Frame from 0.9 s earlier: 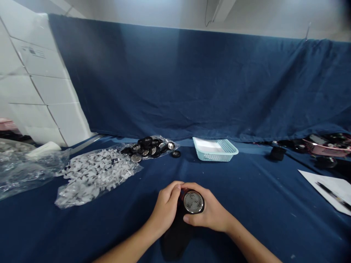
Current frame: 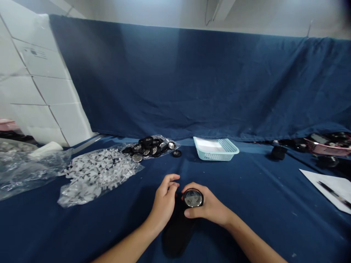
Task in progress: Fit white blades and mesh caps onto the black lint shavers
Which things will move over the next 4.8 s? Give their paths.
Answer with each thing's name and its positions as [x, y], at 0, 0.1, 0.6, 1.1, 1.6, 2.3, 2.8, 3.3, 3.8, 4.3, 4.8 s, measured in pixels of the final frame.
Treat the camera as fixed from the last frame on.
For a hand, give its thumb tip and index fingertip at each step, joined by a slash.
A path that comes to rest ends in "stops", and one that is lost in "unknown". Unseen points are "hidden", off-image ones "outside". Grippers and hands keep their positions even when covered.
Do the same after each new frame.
black lint shaver with silver mesh cap: [182, 219] [182, 218] [182, 214] [189, 211] [188, 214] [188, 211] [186, 191] [187, 186] stops
left hand: [176, 183]/[180, 178] [177, 182]/[180, 180] [174, 176]/[181, 186] [188, 186]/[205, 209] [188, 188]/[205, 218] [184, 187]/[202, 207] [182, 182]/[187, 181] [183, 181]/[185, 183] [189, 191]/[190, 184] [195, 197]/[188, 177] [194, 198]/[183, 173]
right hand: [186, 218]/[183, 195] [185, 217]/[183, 195] [184, 210]/[185, 191] [193, 209]/[192, 187] [192, 209]/[190, 188] [190, 202]/[191, 183] [192, 184]/[195, 171] [194, 180]/[194, 171] [195, 180]/[193, 175] [194, 182]/[191, 180] [195, 184]/[192, 184]

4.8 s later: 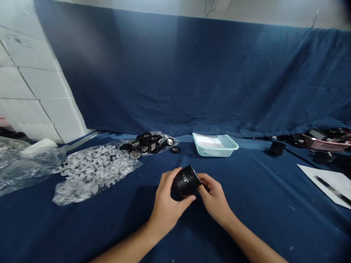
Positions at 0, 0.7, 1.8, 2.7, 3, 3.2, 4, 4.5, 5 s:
black lint shaver with silver mesh cap: [186, 184] [186, 185] [178, 196] [188, 185] [192, 182] [195, 184] [197, 189] [194, 183] [192, 181]
left hand: [193, 195]/[182, 170] [194, 199]/[181, 171] [175, 172]/[191, 187] [178, 173]/[199, 187] [178, 173]/[200, 187] [183, 178]/[198, 184] [198, 207]/[196, 186] [190, 196]/[192, 181] [181, 180]/[195, 184]
right hand: [195, 181]/[191, 181] [194, 180]/[187, 184] [190, 186]/[191, 169] [196, 178]/[200, 166] [200, 172]/[201, 165] [202, 170]/[200, 168] [200, 171]/[199, 169] [201, 170]/[199, 168] [203, 171]/[199, 165]

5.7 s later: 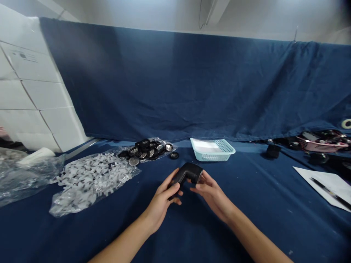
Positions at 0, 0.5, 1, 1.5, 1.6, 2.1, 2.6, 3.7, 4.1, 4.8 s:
black lint shaver with silver mesh cap: [185, 174] [184, 186] [184, 189] [185, 192] [185, 192] [185, 194] [185, 196] [182, 188] [179, 184] [179, 184]
left hand: [178, 183]/[178, 170] [189, 197]/[184, 175] [189, 200]/[184, 174] [187, 204]/[185, 177] [187, 204]/[185, 177] [187, 205]/[186, 179] [182, 206]/[186, 180] [190, 200]/[185, 178] [185, 189]/[185, 180] [185, 190]/[185, 182]
right hand: [196, 186]/[193, 169] [189, 195]/[191, 172] [189, 205]/[189, 173] [195, 185]/[188, 177] [196, 185]/[188, 177] [195, 186]/[187, 180] [192, 193]/[185, 184] [196, 188]/[187, 178] [187, 194]/[187, 179] [188, 195]/[187, 179]

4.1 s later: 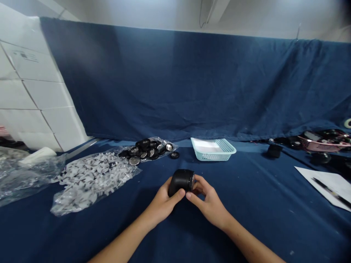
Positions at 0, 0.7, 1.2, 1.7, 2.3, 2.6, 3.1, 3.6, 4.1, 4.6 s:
black lint shaver with silver mesh cap: [180, 183] [180, 184] [179, 188] [178, 189] [179, 188] [181, 186] [181, 183] [180, 184] [182, 189] [189, 204]
left hand: [185, 188]/[186, 179] [186, 189]/[186, 181] [182, 182]/[186, 185] [181, 181]/[186, 187] [183, 183]/[187, 186] [178, 180]/[185, 187] [180, 183]/[183, 184] [179, 183]/[184, 188] [185, 187]/[188, 188] [193, 195]/[194, 197]
right hand: [187, 194]/[188, 178] [188, 194]/[188, 178] [189, 192]/[189, 180] [188, 193]/[189, 181] [188, 193]/[188, 183] [189, 193]/[193, 171] [190, 192]/[191, 176] [190, 191]/[192, 176] [194, 189]/[194, 175] [199, 184]/[199, 184]

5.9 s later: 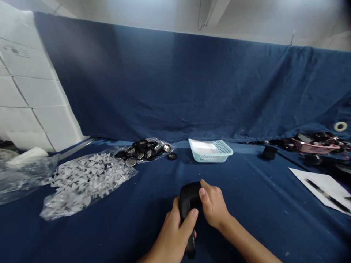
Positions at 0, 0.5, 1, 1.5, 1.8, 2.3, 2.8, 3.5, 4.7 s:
black lint shaver with silver mesh cap: [188, 210] [189, 208] [190, 203] [188, 209] [189, 212] [187, 204] [191, 202] [182, 205] [178, 201]
left hand: [196, 209]/[192, 206] [196, 210]/[192, 205] [198, 211]/[190, 191] [192, 207]/[190, 205] [190, 203]/[191, 208] [193, 204]/[190, 199] [199, 216]/[189, 185] [178, 185]/[200, 202] [175, 184]/[191, 193]
right hand: [200, 188]/[201, 198] [201, 188]/[203, 199] [203, 180]/[204, 197] [199, 182]/[203, 199] [198, 185]/[203, 200] [201, 184]/[197, 193] [210, 186]/[195, 184] [190, 192]/[192, 173] [187, 194]/[190, 174]

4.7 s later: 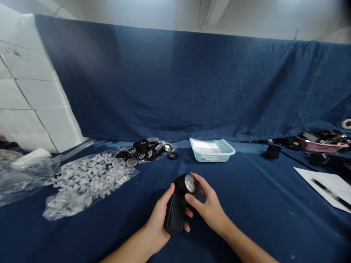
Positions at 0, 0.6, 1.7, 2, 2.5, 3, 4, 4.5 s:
black lint shaver with silver mesh cap: [179, 202] [178, 196] [178, 197] [178, 197] [180, 191] [185, 194] [180, 183] [179, 180]
left hand: [175, 185]/[191, 194] [178, 186]/[182, 187] [179, 186]/[182, 189] [178, 185]/[183, 189] [184, 195]/[179, 183] [185, 203]/[183, 181] [175, 194]/[171, 175] [181, 188]/[180, 181]
right hand: [188, 195]/[190, 175] [188, 198]/[188, 176] [188, 198]/[186, 180] [185, 196]/[186, 180] [192, 190]/[190, 178] [198, 190]/[196, 182] [195, 188]/[193, 179] [190, 191]/[191, 180]

